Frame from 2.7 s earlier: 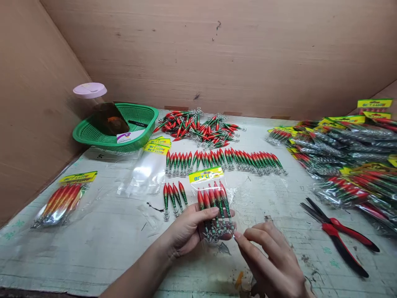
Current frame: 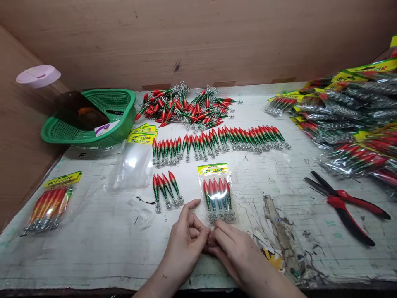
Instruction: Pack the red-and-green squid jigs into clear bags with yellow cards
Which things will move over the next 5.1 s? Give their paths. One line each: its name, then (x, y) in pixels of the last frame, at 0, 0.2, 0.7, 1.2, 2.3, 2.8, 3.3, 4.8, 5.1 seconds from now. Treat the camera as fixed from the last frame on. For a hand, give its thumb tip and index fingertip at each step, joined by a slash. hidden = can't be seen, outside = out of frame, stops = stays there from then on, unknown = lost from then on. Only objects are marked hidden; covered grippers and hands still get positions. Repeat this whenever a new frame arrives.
clear yellow-card bag filled with jigs: (216, 195) (215, 196) (215, 196) (217, 205) (232, 198) outside hidden hidden hidden
clear bag with yellow card: (135, 162) (135, 162) (135, 162) (135, 162) (135, 162) (135, 162) (135, 162) (176, 155) (180, 166)
red-and-green squid jig: (174, 185) (174, 185) (174, 185) (174, 185) (174, 185) (174, 185) (174, 185) hidden (192, 186)
left hand: (211, 227)/(199, 204) (211, 226)/(200, 206) (208, 242)/(224, 246) (203, 230)/(208, 240) unknown
right hand: (216, 243)/(216, 254) (288, 221)/(289, 226) (253, 246)/(235, 236) (246, 230)/(242, 235) (265, 211)/(262, 222) outside (270, 199)/(269, 194) unknown

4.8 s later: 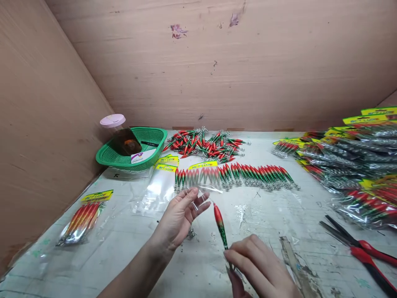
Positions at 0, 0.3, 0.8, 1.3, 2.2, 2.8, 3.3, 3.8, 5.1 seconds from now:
clear bag with yellow card: (202, 184) (204, 194) (189, 190) (188, 198) (204, 203) (195, 201) (173, 188) (187, 198) (186, 199)
red-and-green squid jig: hidden (213, 213) (219, 224) (232, 228) (214, 201) (192, 210) (170, 190) (183, 199) (182, 196)
red-and-green squid jig: (186, 213) (186, 213) hidden hidden hidden hidden (189, 213) (205, 243) (190, 194)
left hand: (198, 191)/(195, 192) (205, 199)/(214, 200) (199, 197)/(202, 200) (195, 193)/(196, 198) (211, 206)/(220, 209) (199, 198)/(204, 195) (168, 181)/(178, 175) (182, 186)/(195, 186) (187, 190)/(196, 186)

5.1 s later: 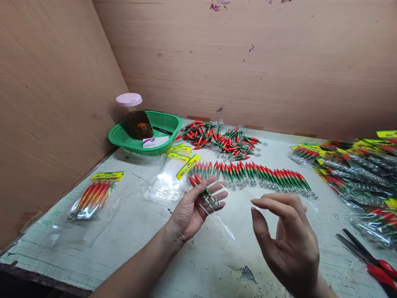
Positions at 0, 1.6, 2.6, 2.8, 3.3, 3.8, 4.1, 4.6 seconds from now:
clear bag with yellow card: (202, 192) (204, 194) (210, 199) (210, 200) (208, 200) (209, 202) (211, 203) (214, 203)
red-and-green squid jig: (197, 189) (200, 192) (205, 197) (205, 197) (204, 197) (205, 199) stops
red-and-green squid jig: (204, 188) (207, 192) (212, 195) (212, 195) (210, 195) (212, 197) (213, 199) (215, 198)
red-and-green squid jig: hidden hidden (222, 199) (222, 199) (222, 203) (224, 204) (229, 204) (223, 197)
left hand: (206, 184)/(216, 180) (211, 187)/(220, 186) (217, 193)/(225, 191) (217, 194)/(224, 192) (217, 194)/(224, 194) (217, 195)/(225, 195) (218, 196)/(226, 196) (219, 197)/(229, 197)

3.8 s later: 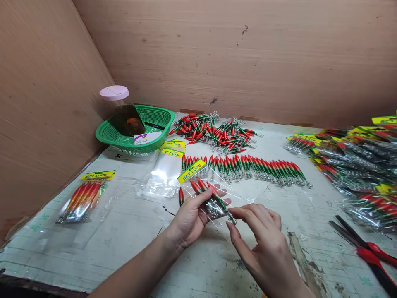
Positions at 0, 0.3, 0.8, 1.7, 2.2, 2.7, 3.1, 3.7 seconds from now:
clear bag with yellow card: (203, 197) (205, 198) (208, 198) (210, 193) (185, 176) (175, 174) (192, 185) (203, 194)
red-and-green squid jig: (218, 199) (223, 200) (217, 192) (213, 185) hidden hidden hidden hidden
red-and-green squid jig: (181, 198) (181, 198) (181, 198) (181, 198) (182, 204) (183, 210) (192, 204) (213, 192)
left hand: (212, 189)/(220, 189) (212, 190)/(221, 190) (214, 192)/(223, 191) (212, 195)/(223, 191) (189, 171)/(201, 168) (181, 169)/(188, 160) (200, 179)/(208, 176) (211, 190)/(220, 190)
right hand: (236, 224)/(230, 217) (243, 218)/(232, 206) (239, 214)/(233, 210) (236, 209)/(233, 213) (236, 209)/(235, 208) (191, 230)/(187, 236) unknown

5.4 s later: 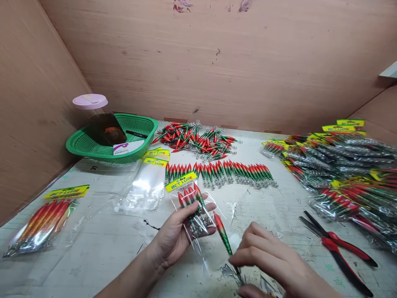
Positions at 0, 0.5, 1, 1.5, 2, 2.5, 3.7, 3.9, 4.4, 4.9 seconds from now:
clear bag with yellow card: (191, 207) (194, 209) (195, 208) (194, 209) (195, 209) (194, 211) (217, 220) (218, 221) (216, 223) (216, 224)
red-and-green squid jig: (223, 236) (214, 216) (212, 210) (211, 209) (212, 204) (210, 207) hidden hidden hidden hidden
left hand: (199, 202)/(204, 196) (202, 204)/(208, 198) (204, 206)/(210, 199) (202, 205)/(208, 198) (205, 208)/(212, 205) (211, 214)/(212, 212) (218, 254)/(227, 221) (219, 258)/(221, 219) (210, 257)/(199, 233) (209, 258)/(198, 233)
right hand: (234, 272)/(230, 260) (236, 244)/(225, 242) (232, 238)/(230, 243) (233, 239)/(229, 241) (235, 235)/(229, 231) (233, 236)/(232, 244) (228, 244)/(229, 256) (234, 248)/(234, 255) (209, 277)/(207, 280) (235, 274)/(237, 287)

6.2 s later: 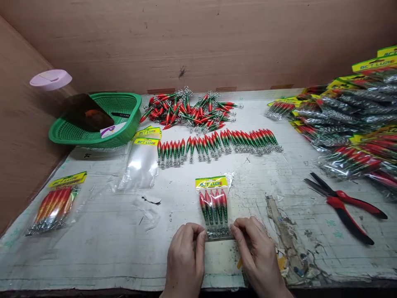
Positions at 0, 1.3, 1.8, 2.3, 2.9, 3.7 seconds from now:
clear bag with yellow card: (215, 208) outside hidden hidden hidden hidden
clear bag with yellow card: (141, 164) (141, 164) (145, 162) (117, 157) (188, 159) (187, 184)
right hand: (235, 229)/(232, 233) outside (274, 176)/(274, 166) (288, 176)/(285, 175) (278, 151)/(279, 148) unknown

